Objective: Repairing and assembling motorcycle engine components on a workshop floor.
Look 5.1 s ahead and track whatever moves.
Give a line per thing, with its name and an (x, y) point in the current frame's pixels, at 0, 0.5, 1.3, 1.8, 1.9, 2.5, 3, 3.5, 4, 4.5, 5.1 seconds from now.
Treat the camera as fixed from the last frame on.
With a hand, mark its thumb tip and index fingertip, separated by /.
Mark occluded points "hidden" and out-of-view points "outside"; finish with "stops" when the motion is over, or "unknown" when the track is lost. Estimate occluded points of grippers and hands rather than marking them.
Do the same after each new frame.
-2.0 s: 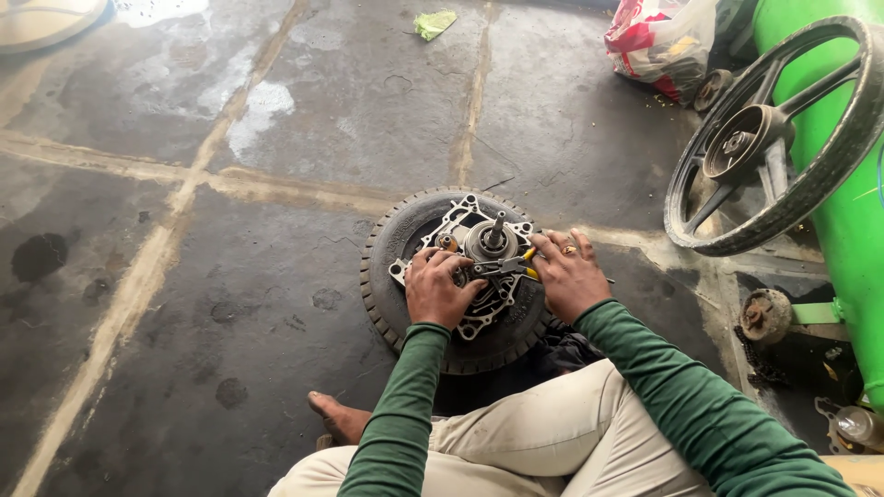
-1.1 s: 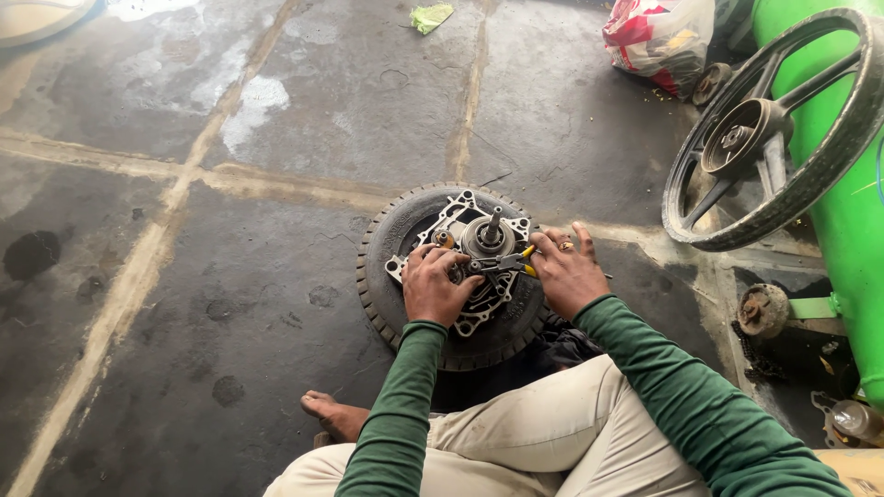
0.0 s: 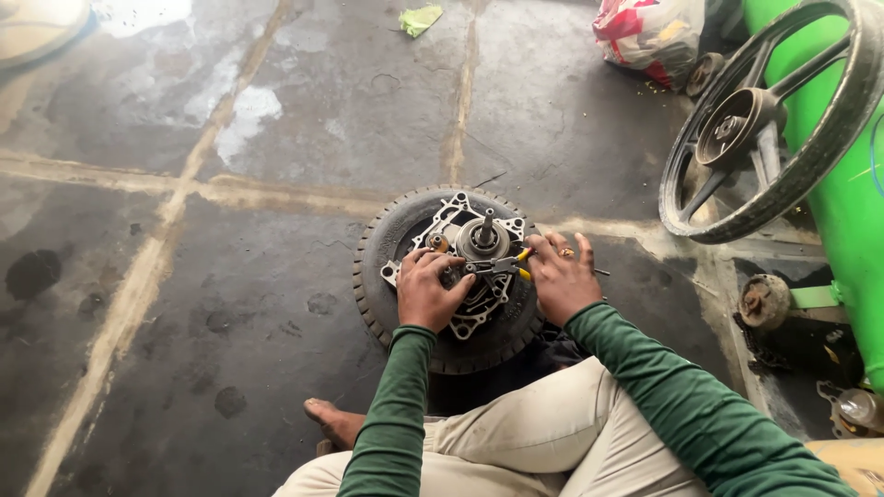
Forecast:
pliers with red and yellow handles: (521, 264) (531, 261) (526, 259) (523, 252) (523, 252) (530, 259) (538, 269) (512, 286) (520, 301) stops
right hand: (543, 275)/(534, 261) (555, 273)/(545, 255) (550, 264)/(542, 251) (545, 261)/(529, 251) (546, 261)/(527, 250) (556, 268)/(539, 257) (534, 285)/(540, 288) (512, 292)/(502, 267) (519, 313)/(498, 272) stops

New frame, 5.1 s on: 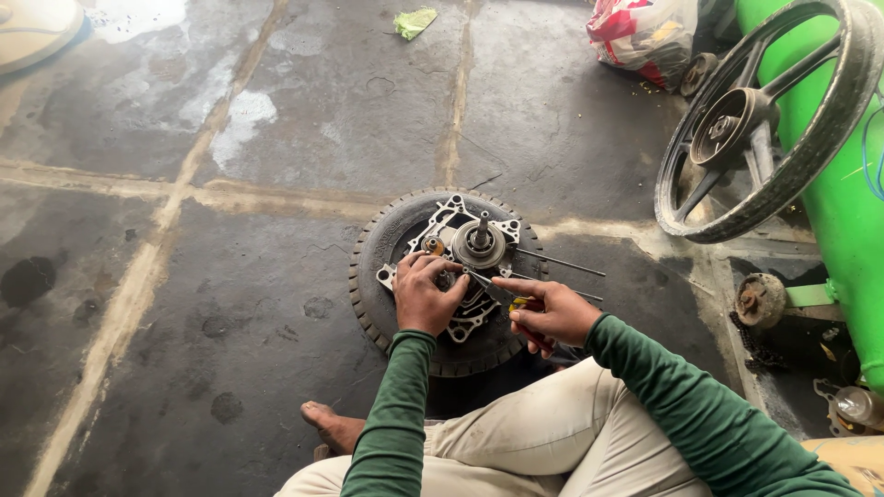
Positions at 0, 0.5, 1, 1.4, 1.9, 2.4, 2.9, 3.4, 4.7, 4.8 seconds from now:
pliers with red and yellow handles: (517, 304) (575, 259) (609, 250) (593, 252) (584, 271) stops
black cloth rag: (559, 358) (559, 358) (559, 358) (559, 358) (559, 358) (545, 339) (483, 334) (449, 349) (466, 352) (471, 356)
left hand: (466, 279)/(457, 271) (463, 278)/(443, 256) (461, 315)/(448, 302) (469, 316)/(459, 312) (473, 321)/(463, 318) (482, 333)/(469, 333) (486, 324)/(466, 314) (443, 319)/(427, 318) (456, 328)/(442, 320) (458, 347)/(448, 332)
right hand: (516, 317)/(494, 277) (566, 271)/(561, 242) (599, 258)/(607, 255) (586, 261)/(599, 261) (548, 300)/(549, 294) (541, 349)/(546, 336) (484, 310)/(473, 296) (433, 287)/(433, 275) (463, 315)/(456, 312) (462, 291)/(464, 285)

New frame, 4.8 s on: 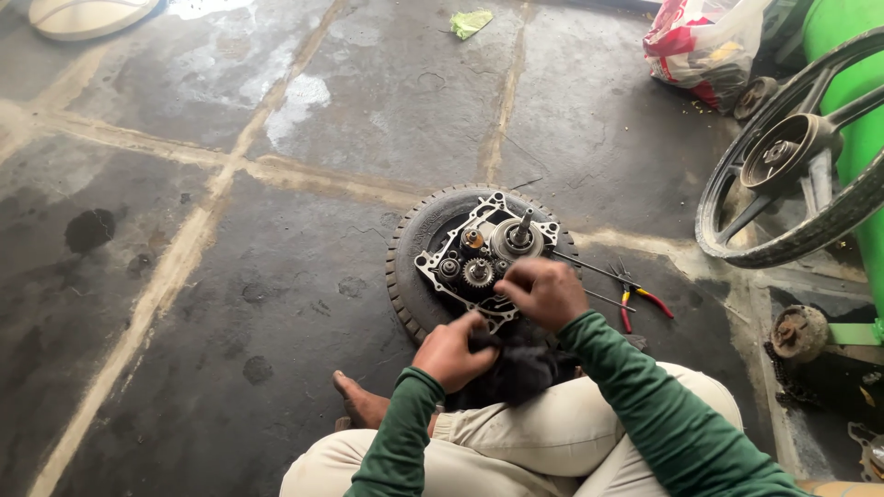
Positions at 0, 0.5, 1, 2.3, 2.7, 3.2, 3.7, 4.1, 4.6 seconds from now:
black cloth rag: (511, 366) (505, 381) (505, 384) (492, 388) stops
left hand: (489, 350)/(480, 333) (478, 342)/(458, 328) (487, 372)/(466, 346) (448, 292)/(431, 260) stops
right hand: (499, 294)/(502, 287) (502, 281)/(498, 246) (501, 281)/(501, 242) (484, 281)/(477, 258) (475, 279)/(478, 263) (470, 279)/(469, 257) (470, 276)/(482, 265) (467, 277)/(471, 257) (474, 274)/(468, 257)

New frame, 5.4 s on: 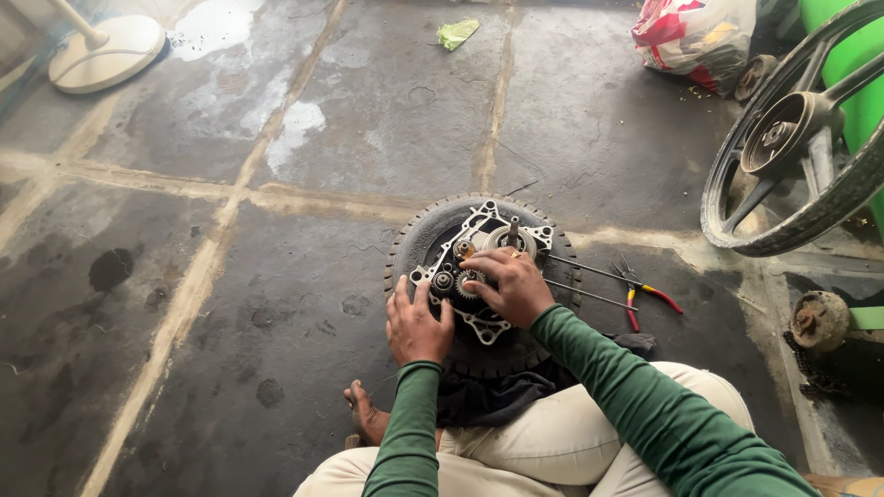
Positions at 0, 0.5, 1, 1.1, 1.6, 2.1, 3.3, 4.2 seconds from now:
black cloth rag: (493, 396) (493, 396) (493, 396) (493, 396) (493, 396) (493, 396) (493, 396) (518, 390)
left hand: (445, 301)/(425, 280) (457, 307)/(428, 281) (462, 309)/(426, 280) (464, 311)/(426, 280) (469, 315)/(427, 278) (468, 315)/(427, 277) (447, 299)/(430, 285) (474, 371)/(461, 356)
right hand: (466, 287)/(472, 269) (468, 287)/(468, 271) (465, 284)/(472, 267) (467, 282)/(470, 265) (468, 281)/(466, 262) (466, 285)/(468, 269) (468, 288)/(476, 275) (550, 307)/(553, 300)

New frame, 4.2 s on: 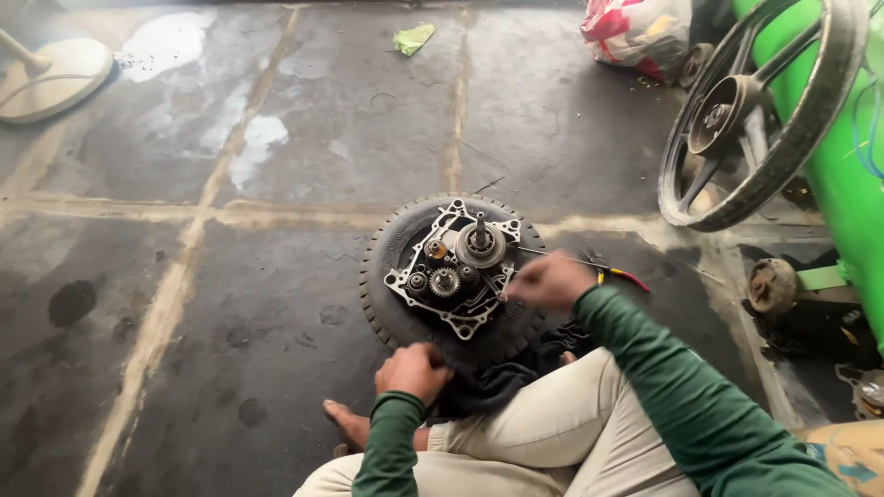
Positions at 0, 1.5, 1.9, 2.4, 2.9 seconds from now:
black cloth rag: (489, 382) (458, 389) (465, 371) (458, 381) (432, 358)
left hand: (447, 371)/(433, 358) (423, 335)/(415, 334) (459, 358)/(440, 329) (421, 347)/(401, 347) (456, 349)/(437, 323)
right hand: (509, 294)/(512, 286) (470, 351)/(464, 341) (457, 343)/(439, 337) (510, 254)/(505, 252) (477, 339)/(462, 319)

